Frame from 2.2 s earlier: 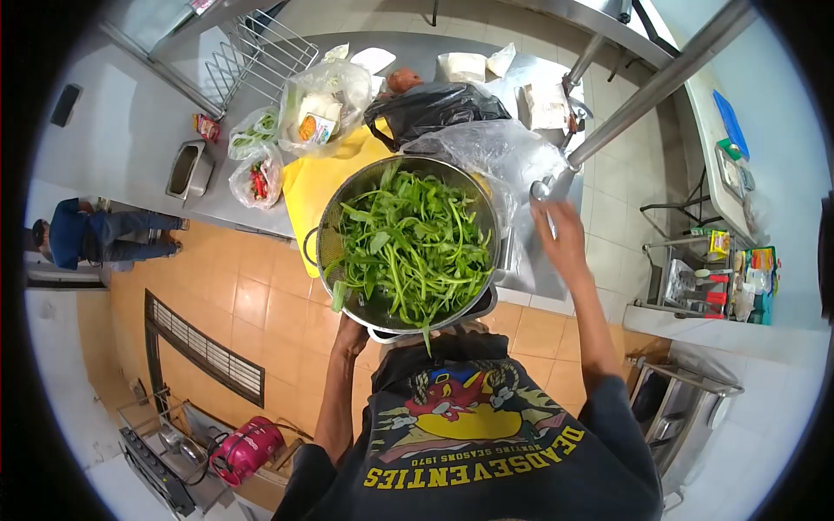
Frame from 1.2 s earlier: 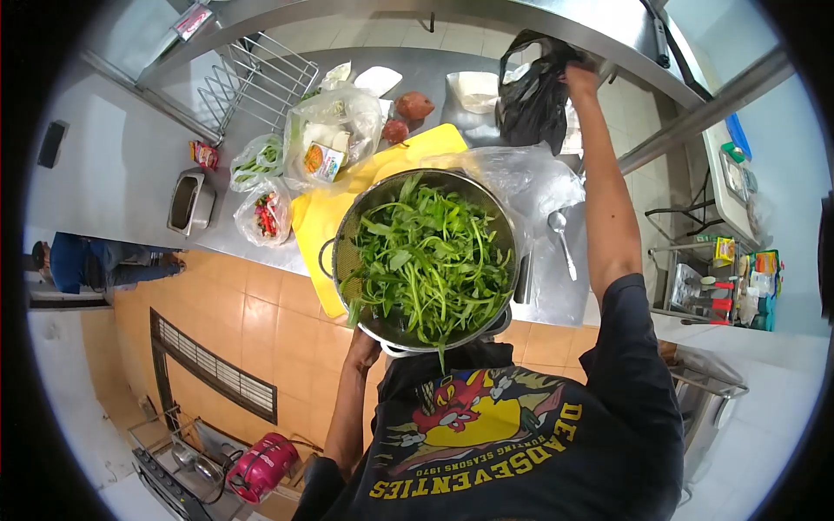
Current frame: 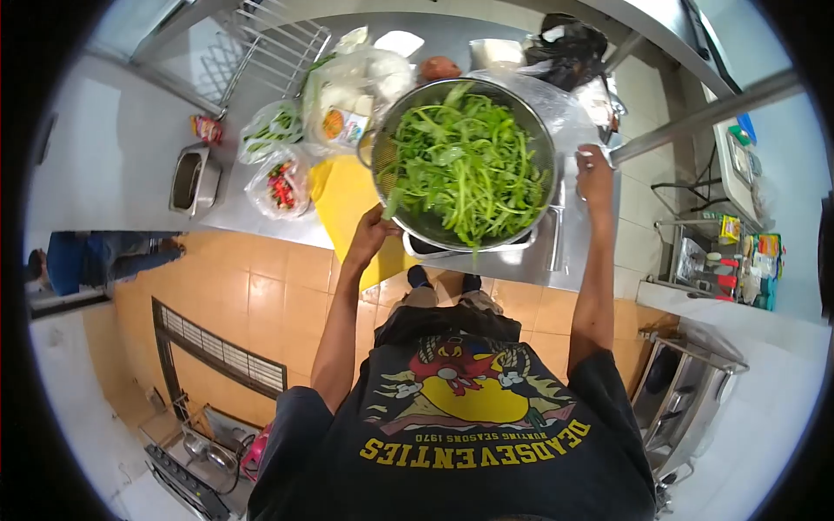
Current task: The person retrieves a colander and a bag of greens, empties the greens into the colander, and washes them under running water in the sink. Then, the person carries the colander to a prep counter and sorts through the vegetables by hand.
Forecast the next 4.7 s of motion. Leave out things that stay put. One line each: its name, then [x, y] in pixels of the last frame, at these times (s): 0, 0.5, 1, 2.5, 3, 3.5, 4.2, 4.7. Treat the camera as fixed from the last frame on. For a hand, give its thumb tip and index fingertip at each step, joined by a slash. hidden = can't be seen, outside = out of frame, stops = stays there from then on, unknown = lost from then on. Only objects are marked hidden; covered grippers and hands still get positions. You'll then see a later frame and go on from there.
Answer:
large clear bag of groceries: [356, 98] [356, 98] [347, 77] [436, 25] stops
white paper packet: [399, 43] [399, 43] [399, 43] [398, 75] [331, 60] stops
small round reddish vegetable: [420, 93] [420, 93] [420, 93] [420, 93] [420, 93] [388, 79] [359, 73] [359, 73]
left hand: [390, 218]/[399, 208] [338, 189]/[323, 179] [287, 111]/[292, 105] [406, 83]/[376, 65] [381, 65]/[360, 57] [401, 81]/[390, 82] [320, 216]/[320, 217] [340, 236]/[322, 220]
right hand: [578, 156]/[580, 151] [550, 202]/[541, 198] [397, 61]/[413, 34] [478, 29]/[479, 35] [480, 36]/[481, 41] [477, 35]/[479, 39] [582, 169]/[577, 170] [537, 217]/[529, 221]

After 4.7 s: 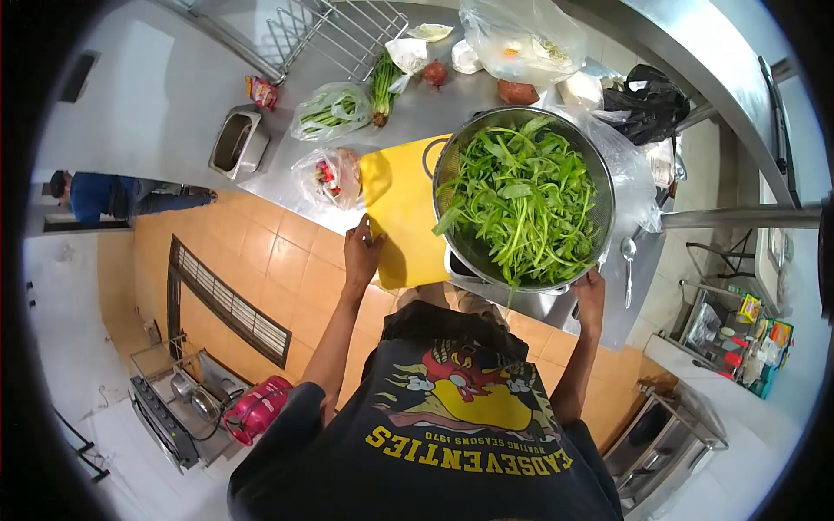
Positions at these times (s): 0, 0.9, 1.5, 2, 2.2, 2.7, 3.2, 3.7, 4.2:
metal colander of leafy greens: [523, 199] [533, 194] [528, 191] [497, 186] [459, 167] [421, 167] [430, 167] [454, 172] [469, 181]
rectangular metal tray: [511, 221] [526, 215] [516, 218] [510, 197] [513, 198] [448, 211] [436, 194] [461, 196] [470, 198]
small bag of red chilies: [327, 178] [295, 152] [303, 153] stops
yellow cutting board: [410, 212] [551, 200] stops
left hand: [382, 237]/[367, 216] [357, 139]/[347, 126] [439, 179]/[442, 169] [422, 213]/[420, 191] [379, 217]/[384, 205] [339, 226]/[347, 216] [352, 217]/[353, 201] [374, 218]/[372, 200] [391, 222]/[390, 202]
right hand: [580, 267]/[571, 269] [567, 273]/[561, 266] [553, 270]/[564, 252] [568, 255]/[578, 238] [571, 251]/[577, 237] [508, 237]/[518, 220] [489, 227]/[490, 209] [525, 234]/[526, 217] [540, 242]/[542, 223]

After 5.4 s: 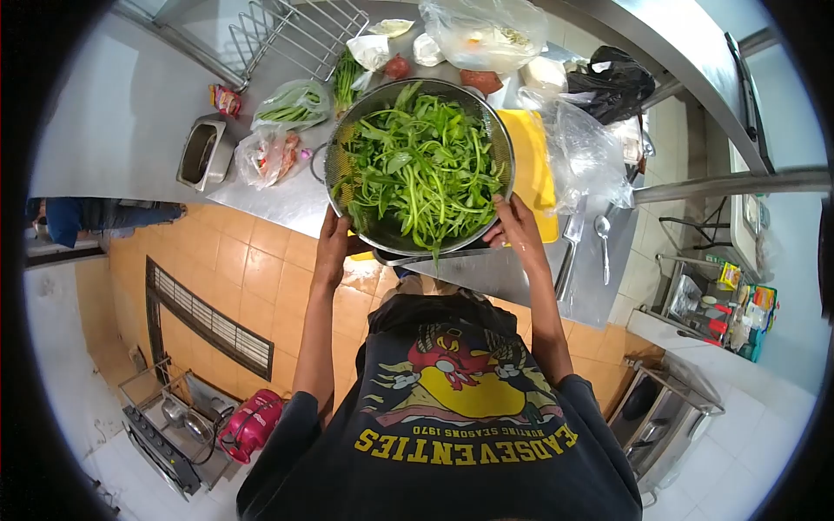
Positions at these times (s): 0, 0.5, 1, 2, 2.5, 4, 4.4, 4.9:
empty clear plastic bag: [584, 155] [584, 155] [586, 153] [578, 171] [575, 168] [567, 146] [570, 145] [564, 155]
left hand: [348, 216]/[341, 198] [338, 205]/[346, 199] [332, 206]/[336, 197] [547, 152]/[534, 104] [541, 120]/[548, 128] [552, 157]/[564, 118] [566, 119]/[553, 107] [380, 137]/[377, 122]
right hand: [497, 199]/[495, 196] [493, 205]/[492, 187] [577, 177]/[589, 171] [634, 168]/[623, 163] [612, 183]/[605, 182] [605, 166]/[606, 155] [588, 161]/[585, 149] [507, 184]/[511, 165]

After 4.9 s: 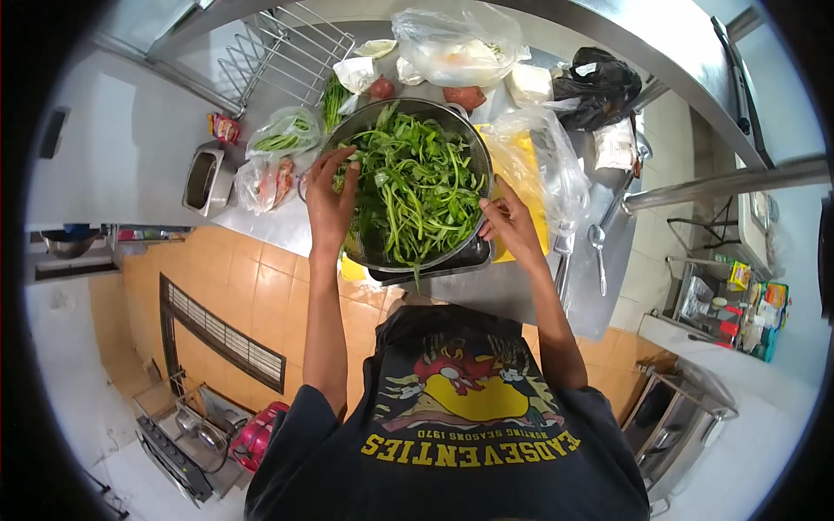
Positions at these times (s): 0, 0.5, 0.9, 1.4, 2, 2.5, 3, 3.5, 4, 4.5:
single leafy green stalk: hidden hidden hidden hidden hidden [437, 150] [421, 159] [369, 140] [404, 162] [386, 162]
left hand: [355, 166]/[352, 151] [351, 165]/[353, 147] [510, 208]/[524, 186] [527, 213]/[511, 207] [496, 211]/[497, 194] [371, 186]/[366, 169] [440, 185]/[431, 162] [357, 143]/[366, 145] [402, 174]/[405, 152] [384, 165]/[389, 155]
right hand: [486, 202]/[493, 181] [517, 190]/[520, 180] [542, 171]/[535, 151] [561, 142]/[558, 124] [542, 155]/[535, 145] [446, 156]/[450, 146] [429, 162]/[424, 148] [450, 159]/[445, 148] [445, 158]/[445, 142] [438, 161]/[430, 157]

